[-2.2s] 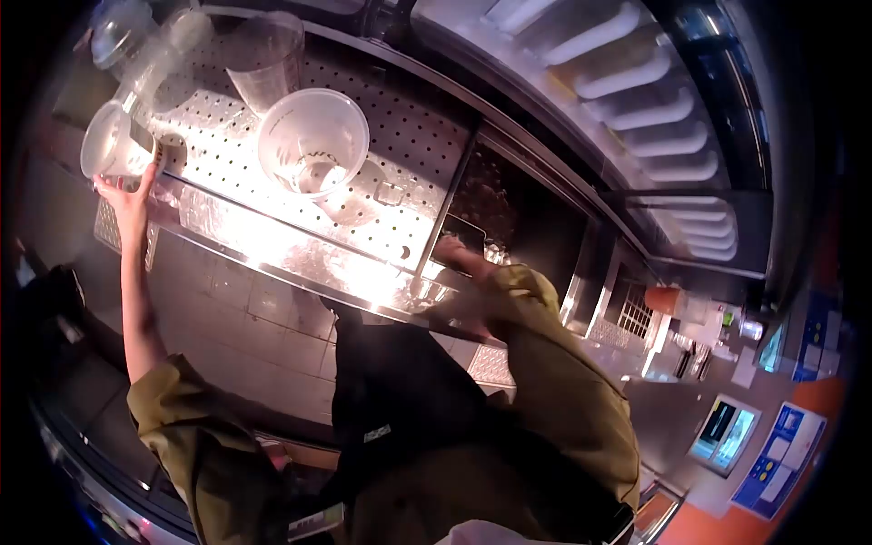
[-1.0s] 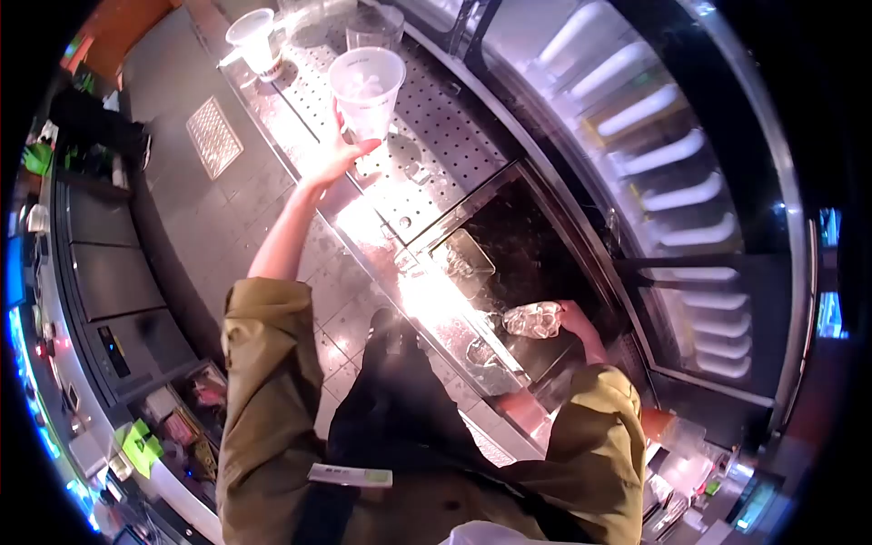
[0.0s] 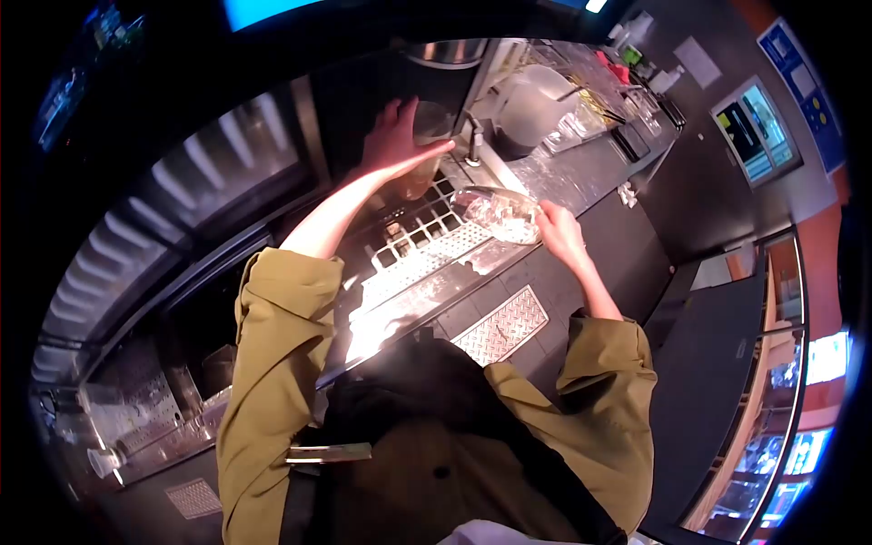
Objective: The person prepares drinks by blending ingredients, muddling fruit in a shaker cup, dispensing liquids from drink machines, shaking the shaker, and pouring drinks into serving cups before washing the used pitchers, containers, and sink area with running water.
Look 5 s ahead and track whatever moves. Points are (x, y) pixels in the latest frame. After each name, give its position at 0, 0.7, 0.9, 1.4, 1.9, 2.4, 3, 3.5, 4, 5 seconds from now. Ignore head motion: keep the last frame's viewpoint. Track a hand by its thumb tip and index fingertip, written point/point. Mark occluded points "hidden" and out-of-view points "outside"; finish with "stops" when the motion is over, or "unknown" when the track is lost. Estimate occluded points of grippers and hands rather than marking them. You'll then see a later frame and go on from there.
metal ice scoop: (497, 214) (488, 127) (480, 122) (479, 124) (484, 123) (450, 149) (226, 336) (209, 373) hidden hidden
clear shaker cup: (420, 153) (426, 163) (427, 161) (429, 158) (433, 157) (391, 175) (139, 476) (106, 489) (87, 455) (91, 467)
clear domed shaker lid: (70, 428) (70, 428) (70, 428) (70, 428) (70, 428) (70, 428) (70, 428) (70, 428) (66, 426) (87, 442)
left hand: (445, 150)/(413, 97) (435, 150)/(432, 84) (439, 150)/(426, 83) (443, 150)/(425, 87) (449, 154)/(427, 95) (410, 198)/(362, 138) (162, 478)/(118, 469) (116, 490)/(94, 487) (97, 456)/(75, 450) (97, 468)/(83, 465)
right hand: (541, 212)/(542, 215) (529, 123)/(525, 128) (519, 113)/(524, 117) (521, 111)/(526, 116) (532, 111)/(535, 117) (490, 135)/(486, 139) (230, 309)/(232, 302) (192, 352)/(193, 342) unknown

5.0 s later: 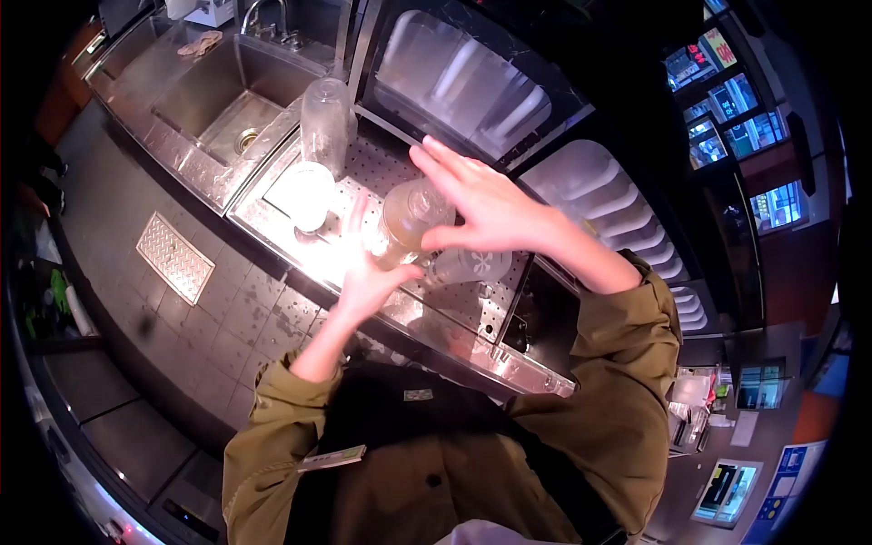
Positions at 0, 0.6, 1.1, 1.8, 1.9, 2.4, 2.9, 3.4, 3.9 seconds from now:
clear shaker cup: (398, 238) (392, 457) outside outside outside (287, 541) (346, 539) (327, 524) (328, 520)
clear domed shaker lid: (417, 208) (472, 459) outside (337, 542) outside (368, 507) (402, 504) (397, 502) (413, 501)
small clear shaker cap: (426, 202) hidden hidden hidden hidden hidden hidden hidden outside
left hand: (420, 263)/(358, 195) (327, 473)/(344, 408) unknown
right hand: (429, 232)/(425, 145) (485, 488)/(503, 483) outside outside outside outside outside outside outside/(463, 509)

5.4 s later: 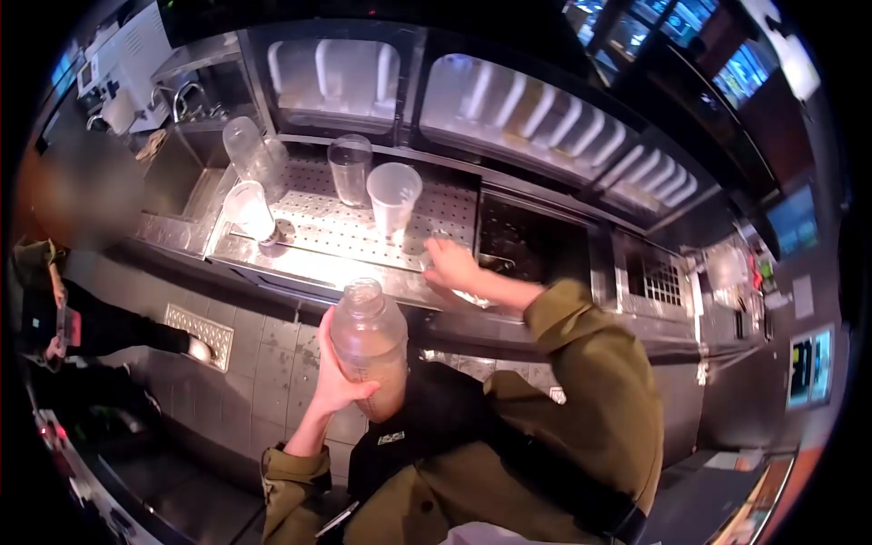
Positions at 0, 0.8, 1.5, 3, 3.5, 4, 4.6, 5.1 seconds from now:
tall plastic serving cup: (394, 199) (394, 199) (394, 199) (394, 199) (389, 194) (231, 315) hidden hidden
clear shaker cup: (376, 375) (379, 220) (350, 218) (375, 204) (278, 291) (217, 487) outside (135, 535)
clear domed shaker lid: (367, 320) (406, 123) (400, 156) (394, 117) (221, 256) (174, 488) outside (137, 542)
small clear shaker cap: (431, 253) (443, 228) (443, 228) (443, 228) hidden hidden hidden hidden
left hand: (380, 387)/(335, 307) (379, 197)/(366, 162) (374, 190)/(366, 163) (382, 178)/(354, 119) (276, 291)/(193, 279) (209, 492)/(179, 506) outside (132, 533)/outside
right hand: (427, 272)/(429, 246) (416, 89)/(398, 105) (417, 121)/(398, 132) (407, 94)/(376, 102) (396, 209)/(385, 150) (242, 324)/(193, 277) unknown

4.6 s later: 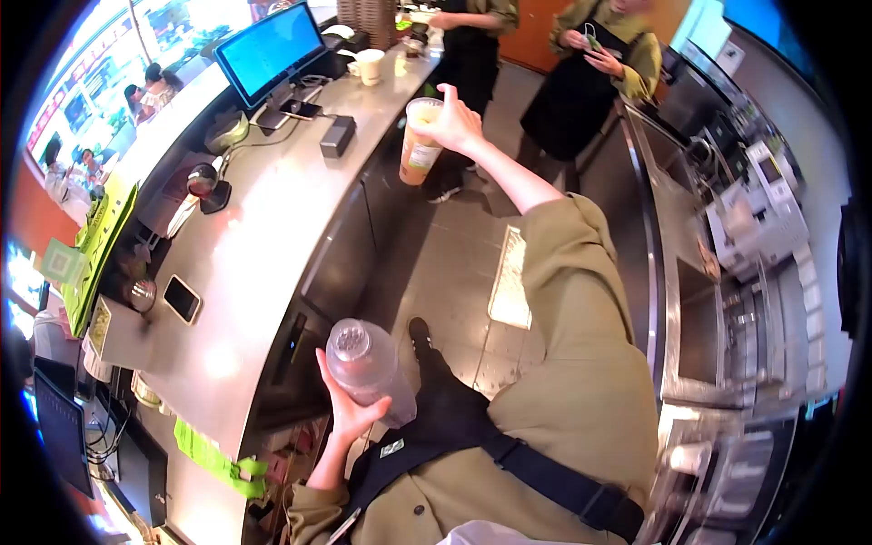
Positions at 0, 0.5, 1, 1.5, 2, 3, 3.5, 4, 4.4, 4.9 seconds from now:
short clear plastic cup: hidden hidden hidden (692, 452) (714, 308) (702, 223) stops
tall plastic serving cup: (421, 140) (358, 64) (424, 63) (517, 74) (626, 107) hidden hidden hidden hidden hidden
clear shaker cup: (383, 391) (363, 205) (424, 200) (619, 281) (669, 275) (721, 305) (701, 324) (699, 303) (701, 335) (691, 342)
clear domed shaker lid: (358, 353) (348, 230) (389, 178) (603, 238) (646, 254) (711, 315) (693, 328) (675, 340) (683, 403) (664, 463)
left hand: (389, 401)/(315, 350) (371, 207)/(306, 203) (422, 196)/(377, 161) (621, 284)/(612, 224) (670, 279)/(659, 231) (721, 310)/(732, 296) (698, 333)/(703, 330) (695, 301)/(696, 294) (700, 329)/(703, 322) (692, 339)/(700, 329)
right hand: (415, 126)/(445, 87) (351, 69)/(363, 47) (468, 109)/(494, 96) (699, 441)/(720, 462) (716, 305)/(734, 300) (731, 334)/(739, 341) (723, 345)/(728, 348) (697, 338)/(698, 331) (713, 384)/(707, 403) (652, 541)/outside

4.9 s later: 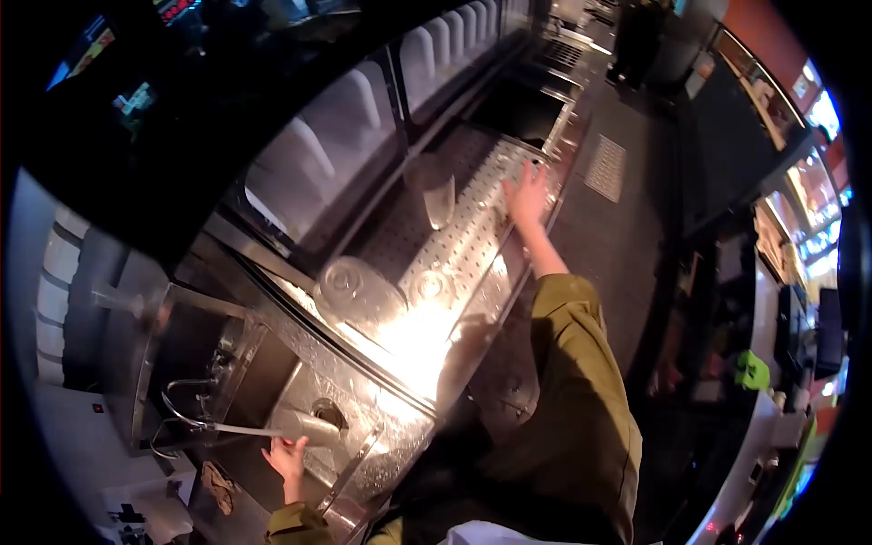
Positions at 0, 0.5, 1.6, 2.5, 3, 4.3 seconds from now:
clear shaker cup: (305, 429) (281, 427) (288, 440) (274, 452) (360, 363) (407, 300)
small clear shaker cap: (518, 188) (342, 389) (412, 340) hidden hidden hidden
translucent plastic pitcher: (166, 515) (166, 515) (166, 515) (166, 515) (166, 515) (192, 512)
left hand: (305, 436)/(284, 439) (286, 435)/(280, 448) (269, 458)/(270, 462) (234, 484)/(243, 484) (311, 410)/(341, 395) (190, 538)/(191, 530)
right hand: (506, 180)/(529, 161) (340, 400)/(329, 378) (397, 343)/(421, 325) (312, 421)/(310, 406) (319, 412)/(342, 374) (218, 371)/(211, 356)

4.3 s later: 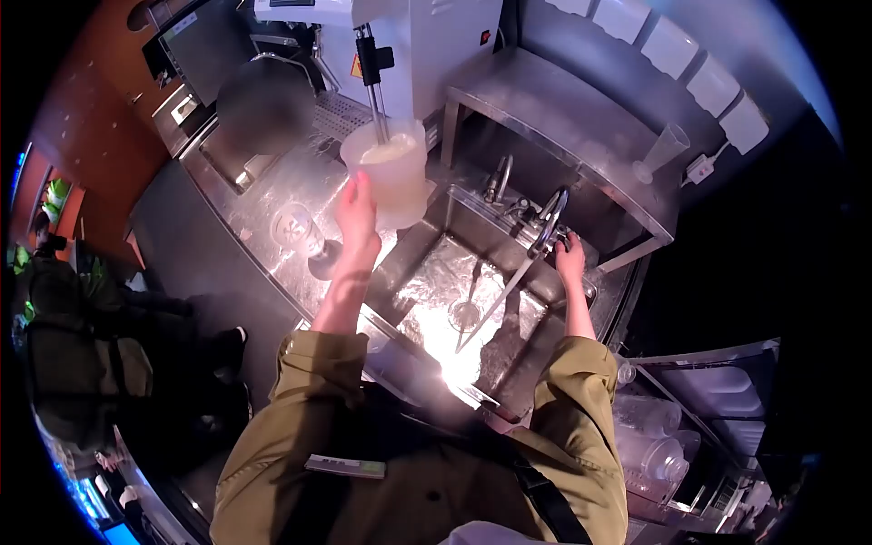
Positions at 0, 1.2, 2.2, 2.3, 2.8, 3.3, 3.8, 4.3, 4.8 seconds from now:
translucent plastic pitcher: (388, 172) (477, 315) (411, 333) (417, 329) (406, 305) (405, 330) (402, 303) (422, 333) (476, 336)
white cleaning cloth: hidden hidden (387, 111) (394, 94) (397, 152) outside outside hidden hidden
left hand: (361, 173)/(367, 172) (449, 308)/(439, 320) (385, 308)/(382, 320) (388, 307)/(392, 316) (375, 294)/(375, 305) (365, 309)/(379, 308) (351, 285)/(374, 283) (373, 304)/(395, 308) (428, 333)/(428, 338)
right hand: (559, 242)/(570, 232) outside (413, 66)/(396, 80) (413, 67)/(392, 73) (403, 141)/(403, 139) outside outside outside outside

